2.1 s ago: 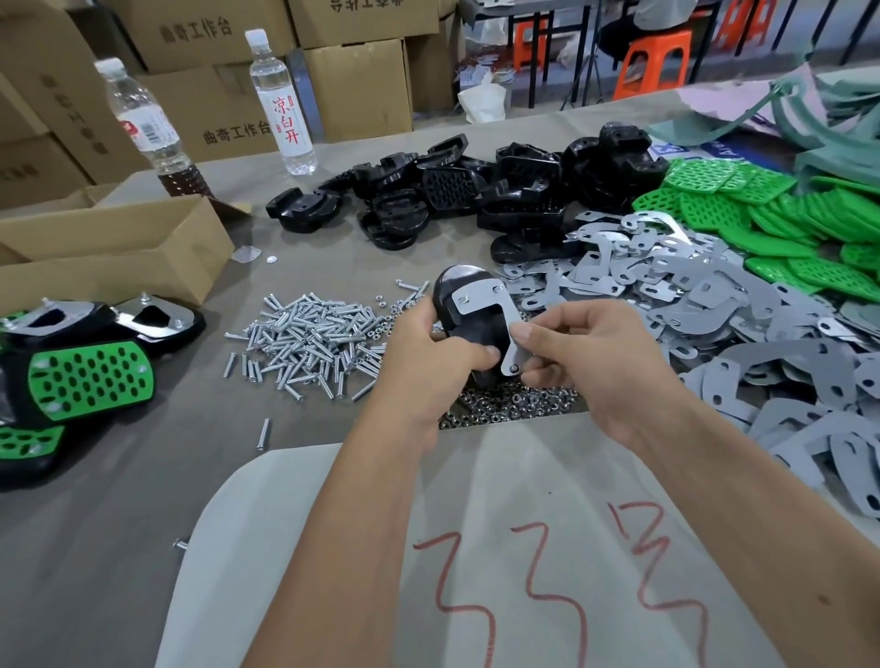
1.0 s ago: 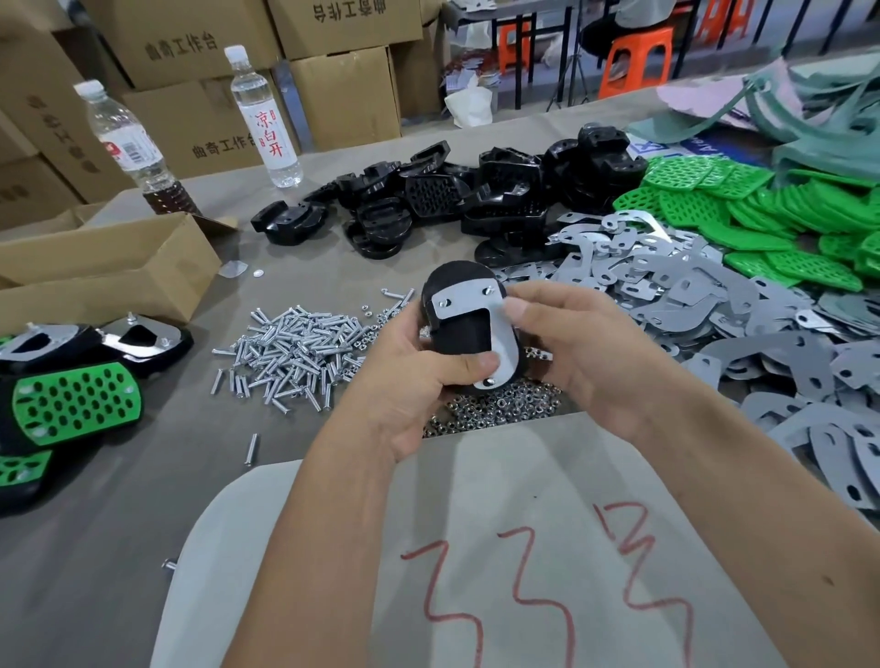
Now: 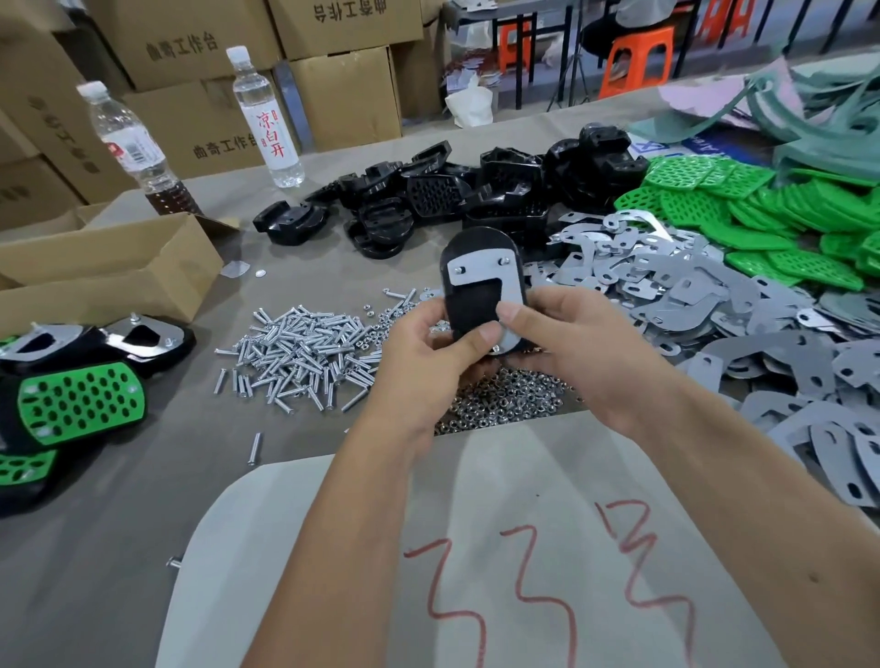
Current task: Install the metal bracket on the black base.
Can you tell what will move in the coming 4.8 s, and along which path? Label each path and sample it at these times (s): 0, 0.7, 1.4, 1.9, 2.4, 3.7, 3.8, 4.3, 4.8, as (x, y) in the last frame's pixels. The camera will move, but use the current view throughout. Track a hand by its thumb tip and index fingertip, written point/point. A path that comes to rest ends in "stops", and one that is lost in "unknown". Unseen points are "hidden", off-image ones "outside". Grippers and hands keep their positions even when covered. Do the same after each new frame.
black oval plastic base: (483, 291) (646, 227) (673, 224) (654, 230) (531, 267) (475, 303) (474, 303) (472, 305) (461, 305)
curved silver metal bracket: (503, 282) (671, 220) (699, 218) (680, 222) (550, 256) (494, 292) (495, 292) (494, 294) (483, 298)
curved silver metal bracket: hidden hidden hidden hidden (488, 313) (454, 324) (452, 324) (456, 327) (447, 327)
left hand: (497, 330)/(491, 306) (595, 348)/(589, 321) (655, 353)/(612, 349) (574, 324)/(590, 309) (474, 295)/(466, 282) (444, 307)/(431, 294) (441, 307)/(431, 296) (448, 310)/(429, 306) (445, 310)/(444, 308)
right hand: (505, 306)/(489, 307) (655, 239)/(639, 253) (681, 237)/(662, 251) (663, 239)/(650, 257) (545, 278)/(543, 293) (494, 317)/(487, 331) (494, 316)/(490, 330) (492, 320)/(486, 334) (483, 339)/(470, 336)

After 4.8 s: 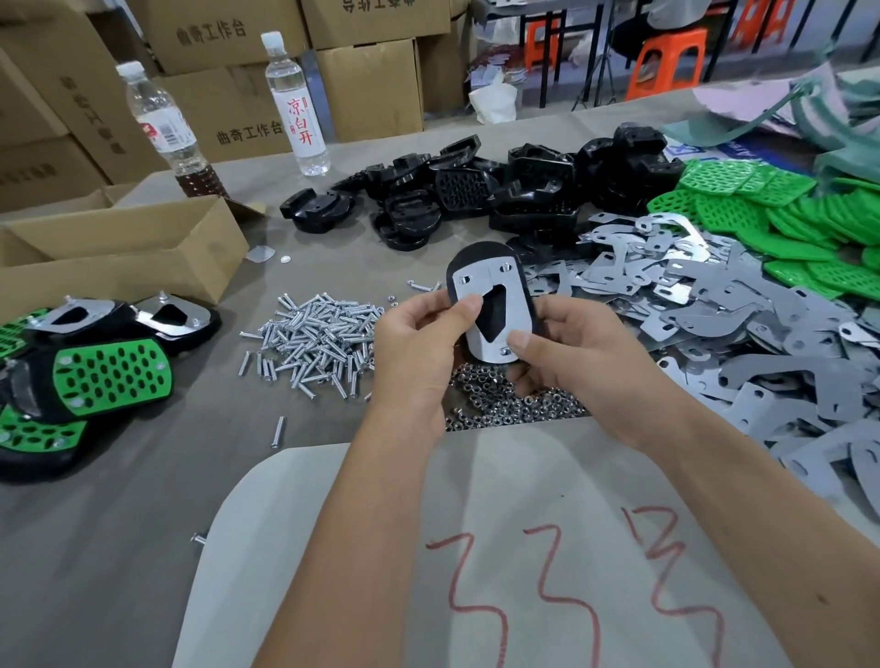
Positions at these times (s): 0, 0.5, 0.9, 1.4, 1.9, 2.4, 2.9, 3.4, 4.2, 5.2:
black oval plastic base: (491, 300) (451, 308) (459, 323) (454, 314) (476, 315) (496, 333) (493, 339) (496, 345) (506, 340) (477, 335)
curved silver metal bracket: (514, 295) (473, 297) (482, 311) (479, 305) (501, 312) (521, 330) (519, 339) (521, 347) (531, 346) (502, 330)
curved silver metal bracket: (476, 322) (446, 329) (450, 337) (443, 333) (465, 341) (485, 365) (499, 381) (500, 386) (496, 377) (476, 375)
small steel nut: hidden hidden hidden (533, 337) (533, 300) (525, 296) (515, 308) (517, 316) hidden (494, 304)
left hand: (475, 304)/(473, 303) (456, 294)/(451, 290) (446, 310)/(450, 307) (450, 302)/(455, 292) (478, 306)/(477, 291) (494, 316)/(477, 302) (495, 320)/(476, 302) (512, 322)/(488, 306) (508, 318)/(488, 305) (478, 319)/(458, 306)
right hand: (512, 336)/(499, 332) (518, 336)/(513, 335) (508, 367)/(525, 370) (536, 331)/(540, 339) (535, 313)/(536, 298) (530, 305)/(531, 292) (522, 313)/(520, 306) (528, 319)/(518, 316) (516, 308)/(529, 305) (540, 284)/(578, 338)

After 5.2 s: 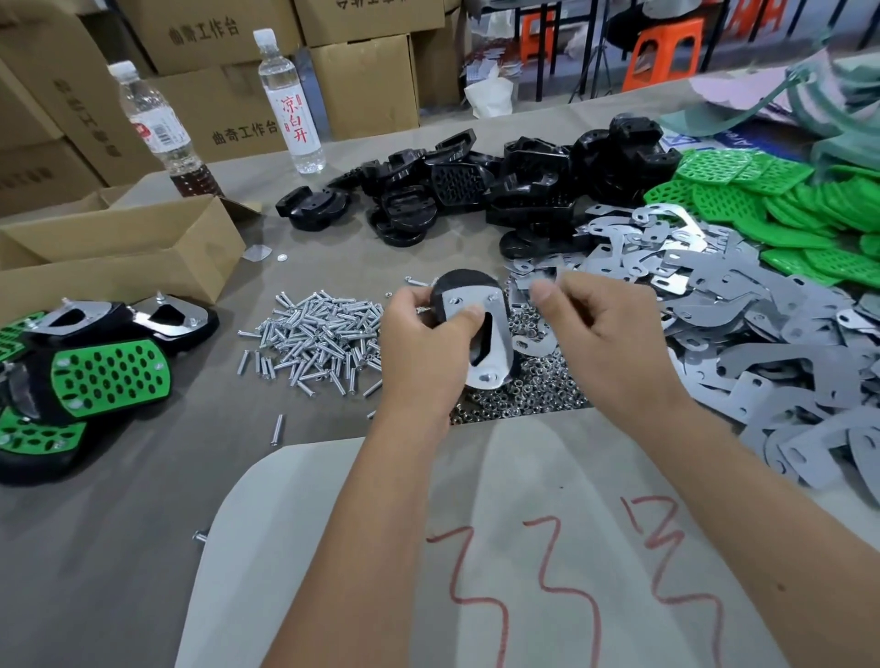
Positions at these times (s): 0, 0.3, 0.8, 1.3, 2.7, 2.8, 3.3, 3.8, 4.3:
black oval plastic base: (474, 329) (479, 340) (479, 354) (471, 357) (511, 311) (528, 300) (548, 297) (519, 317) (520, 313)
curved silver metal bracket: (499, 324) (501, 343) (505, 354) (493, 357) (533, 289) (552, 277) (572, 277) (537, 294) (541, 291)
curved silver metal bracket: (474, 369) (477, 381) (463, 372) (456, 377) (506, 334) (511, 320) (527, 315) (498, 339) (497, 336)
small steel nut: (491, 298) hidden hidden hidden (525, 273) (543, 267) (565, 263) (527, 280) (532, 276)
left hand: (475, 313)/(455, 301) (492, 315)/(467, 298) (481, 321)/(470, 317) (471, 327)/(453, 325) (499, 283)/(484, 299) (484, 274)/(481, 303) (477, 325)/(472, 337) (480, 297)/(474, 291) (485, 286)/(477, 285)
right hand: (536, 276)/(575, 329) (509, 309)/(510, 315) (494, 309)/(507, 318) (495, 323)/(506, 333) (520, 290)/(511, 293) (536, 281)/(533, 281) (558, 272)/(568, 277) (519, 297)/(538, 297) (523, 291)/(538, 296)

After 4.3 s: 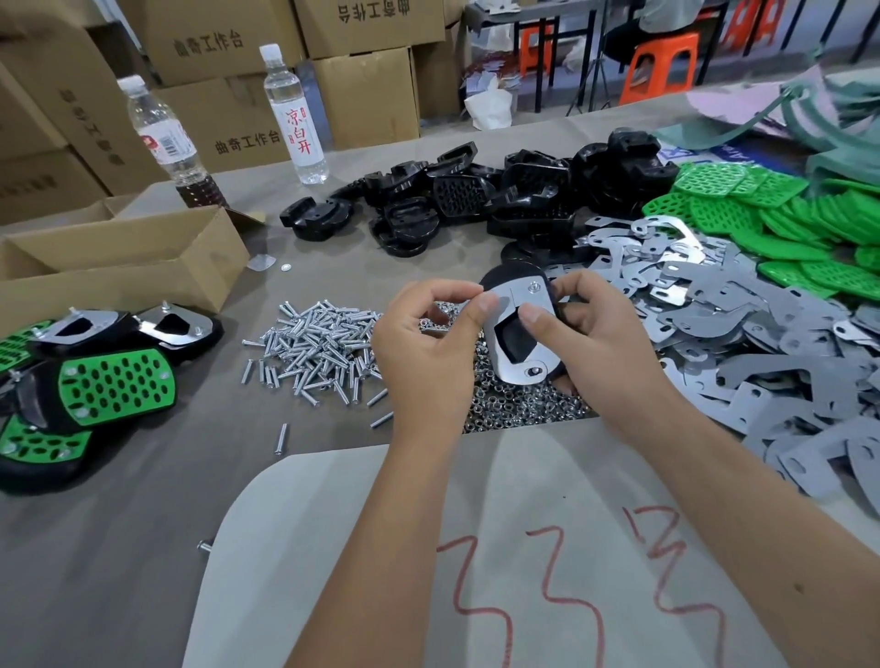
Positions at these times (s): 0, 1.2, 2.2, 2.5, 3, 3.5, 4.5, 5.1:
black oval plastic base: (521, 324) (522, 329) (516, 357) (514, 351) (513, 356) (511, 363) (507, 370) (504, 368)
curved silver metal bracket: (542, 302) (547, 333) (542, 357) (538, 359) (538, 356) (538, 363) stops
curved silver metal bracket: (499, 346) (503, 353) (490, 377) (498, 380) (500, 386) (492, 388) (485, 390) (483, 392)
small steel nut: (533, 288) hidden hidden hidden hidden hidden (545, 368) (542, 364)
small steel nut: (494, 295) (500, 294) (515, 314) (515, 311) (514, 314) (512, 317) (512, 331) (505, 330)
left hand: (487, 297)/(480, 296) (506, 325)/(508, 313) (514, 343)/(525, 335) (515, 334)/(522, 340) (515, 329)/(518, 339) (515, 334)/(515, 343) (507, 332)/(513, 353) (510, 336)/(513, 351)
right hand: (525, 302)/(539, 307) (535, 290)/(549, 297) (522, 316)/(517, 309) (524, 314)/(521, 314) (527, 316)/(512, 311) (522, 321)/(513, 307) (517, 334)/(519, 323) (510, 331)/(514, 329)

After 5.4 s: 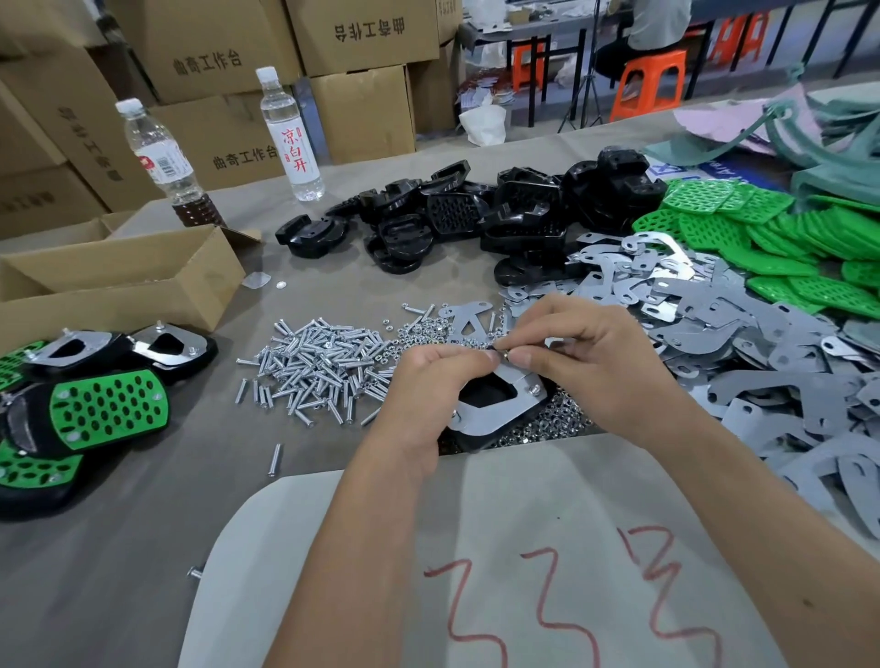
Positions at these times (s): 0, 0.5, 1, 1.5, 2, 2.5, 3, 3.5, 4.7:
black oval plastic base: (490, 393) (484, 391) (483, 388) (488, 385) (491, 395) (509, 392) (504, 393) (532, 314) (429, 305)
curved silver metal bracket: (523, 386) (516, 381) (515, 376) (518, 374) (520, 388) hidden hidden hidden (438, 281)
curved silver metal bracket: (470, 415) (462, 414) (464, 411) (469, 409) (476, 417) (493, 406) (494, 402) hidden (415, 318)
small steel nut: (533, 390) (526, 388) (523, 382) (528, 380) hidden hidden hidden hidden (404, 275)
small steel nut: (502, 354) (498, 352) (495, 349) (498, 349) hidden hidden hidden hidden (387, 310)
left hand: (504, 361)/(507, 373) (486, 358)/(495, 370) (485, 357)/(493, 366) (491, 356)/(498, 364) (494, 357)/(490, 369) (499, 361)/(497, 372) (496, 359)/(480, 378) (540, 333)/(523, 317) (417, 311)/(434, 308)
right hand: (511, 358)/(501, 349) (505, 351)/(505, 356) (510, 329)/(498, 350) (536, 301)/(503, 342) (505, 352)/(517, 359) (508, 323)/(528, 354) (505, 329)/(521, 349) (566, 281)/(555, 334) (514, 374)/(530, 382)

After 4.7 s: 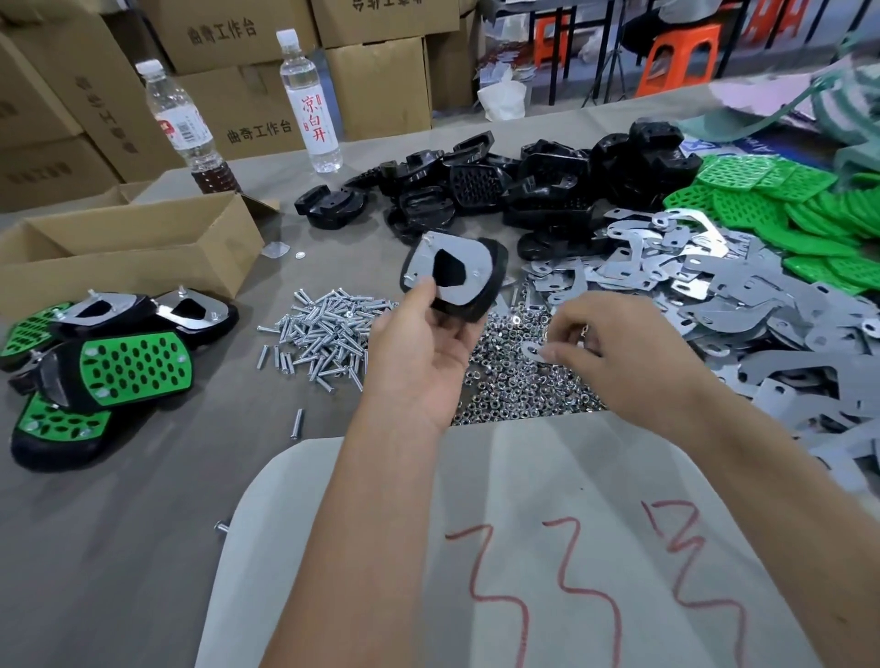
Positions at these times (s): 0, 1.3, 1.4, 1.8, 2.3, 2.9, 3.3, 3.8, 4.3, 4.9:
black oval plastic base: (454, 274) (498, 309) (498, 306) (492, 299) (494, 314) (501, 303) (498, 309) (476, 304) (481, 310) (488, 307)
curved silver metal bracket: (463, 249) (516, 286) (518, 284) (513, 277) (515, 290) (522, 280) (519, 288) (495, 283) (502, 289) (509, 290)
curved silver metal bracket: (439, 287) (487, 311) (486, 312) (481, 308) (482, 315) (489, 308) (486, 316) (463, 309) (471, 308) (488, 298)
small steel nut: (429, 242) (493, 274) (489, 267) (485, 259) (490, 274) (498, 263) (498, 271) (464, 267) (479, 271) (490, 268)
small steel nut: (411, 278) (466, 293) (465, 295) (462, 288) (463, 300) (469, 289) (470, 292) (441, 292) (452, 290) hidden
small steel nut: (542, 350) (539, 309) (534, 313) (535, 312) (531, 327) (539, 319) (537, 334) (515, 315) hidden hidden
left hand: (441, 280)/(458, 277) (526, 319)/(505, 297) (523, 325)/(498, 292) (520, 319)/(494, 284) (518, 331)/(499, 319) (536, 326)/(507, 295) (526, 332)/(497, 302) (502, 316)/(478, 291) (508, 320)/(477, 295) (505, 310)/(486, 296)
right hand: (538, 347)/(555, 355) (540, 314)/(539, 306) (536, 316)/(537, 308) (540, 317)/(533, 304) (548, 323)/(528, 323) (540, 326)/(543, 318) (542, 339)/(532, 330) (570, 275)/(595, 346) (526, 320)/(543, 324) (537, 305)/(562, 334)

